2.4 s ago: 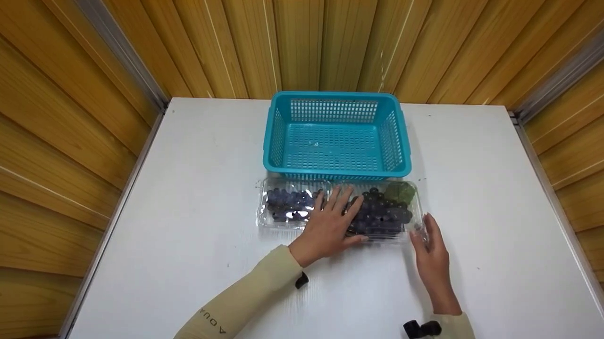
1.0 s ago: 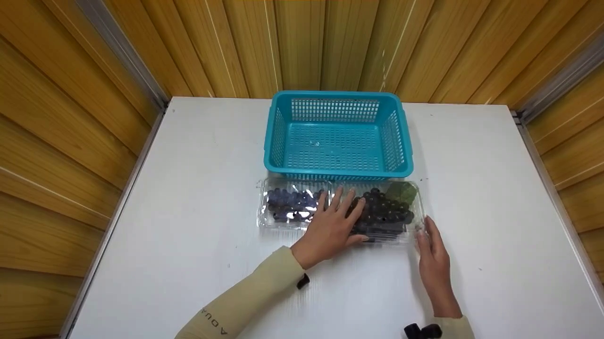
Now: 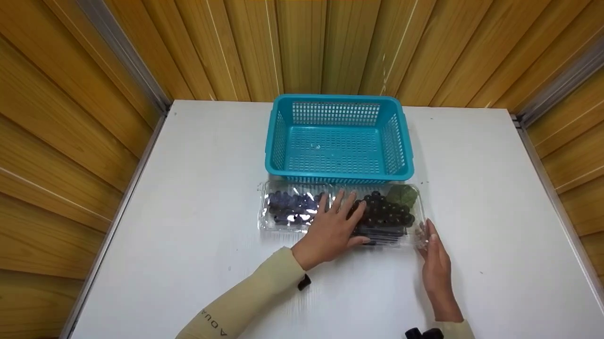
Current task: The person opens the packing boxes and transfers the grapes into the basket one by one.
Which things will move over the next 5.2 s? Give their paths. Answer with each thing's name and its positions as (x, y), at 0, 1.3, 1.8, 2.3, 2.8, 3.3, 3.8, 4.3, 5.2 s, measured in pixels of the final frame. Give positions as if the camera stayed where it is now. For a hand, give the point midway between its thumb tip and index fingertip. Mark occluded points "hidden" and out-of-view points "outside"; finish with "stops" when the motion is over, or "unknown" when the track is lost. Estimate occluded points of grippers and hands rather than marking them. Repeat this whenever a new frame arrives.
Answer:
right hand: (437, 229) (429, 231) (423, 234) (425, 233) (426, 234) (426, 234) (427, 237) stops

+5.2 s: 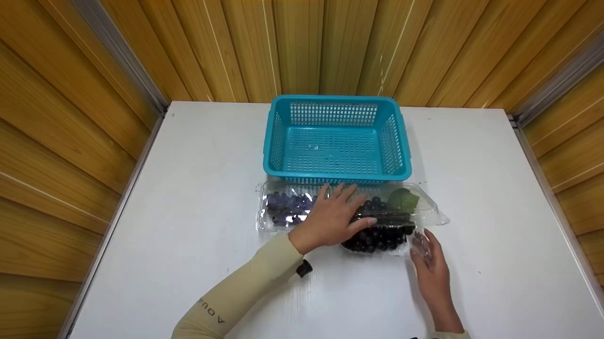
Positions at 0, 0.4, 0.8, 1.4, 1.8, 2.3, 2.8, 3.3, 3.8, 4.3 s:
left hand: (377, 209) (377, 207) (378, 205) (381, 208) (383, 202) (382, 187) (380, 186) stops
right hand: (425, 240) (426, 242) (426, 242) (427, 244) (427, 244) (428, 244) (428, 246) (430, 245) (429, 248) (430, 251)

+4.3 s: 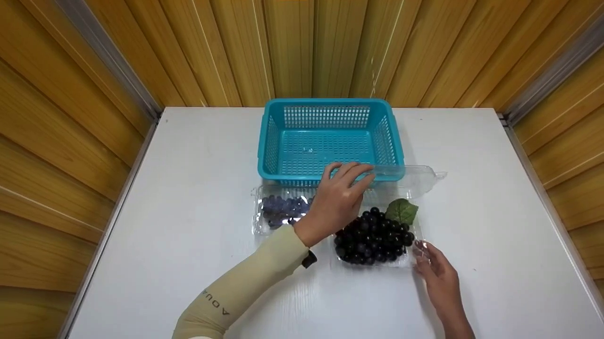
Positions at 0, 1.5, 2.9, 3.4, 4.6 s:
left hand: (377, 183) (377, 186) (382, 199) (385, 205) (386, 216)

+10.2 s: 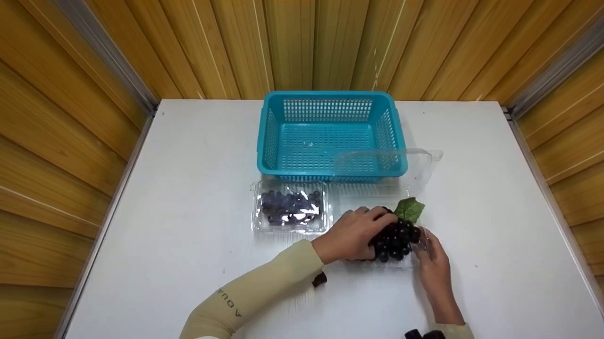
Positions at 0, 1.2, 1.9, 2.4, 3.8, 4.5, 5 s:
black grape bunch with green leaf: (384, 234) (389, 226) (390, 224) (391, 223) (396, 219) (400, 216) (401, 209)
left hand: (392, 238) (396, 233) (396, 231) (396, 230) (396, 221) (396, 215) (395, 210)
right hand: (425, 239) (429, 240) (432, 241) (433, 241) (439, 246) stops

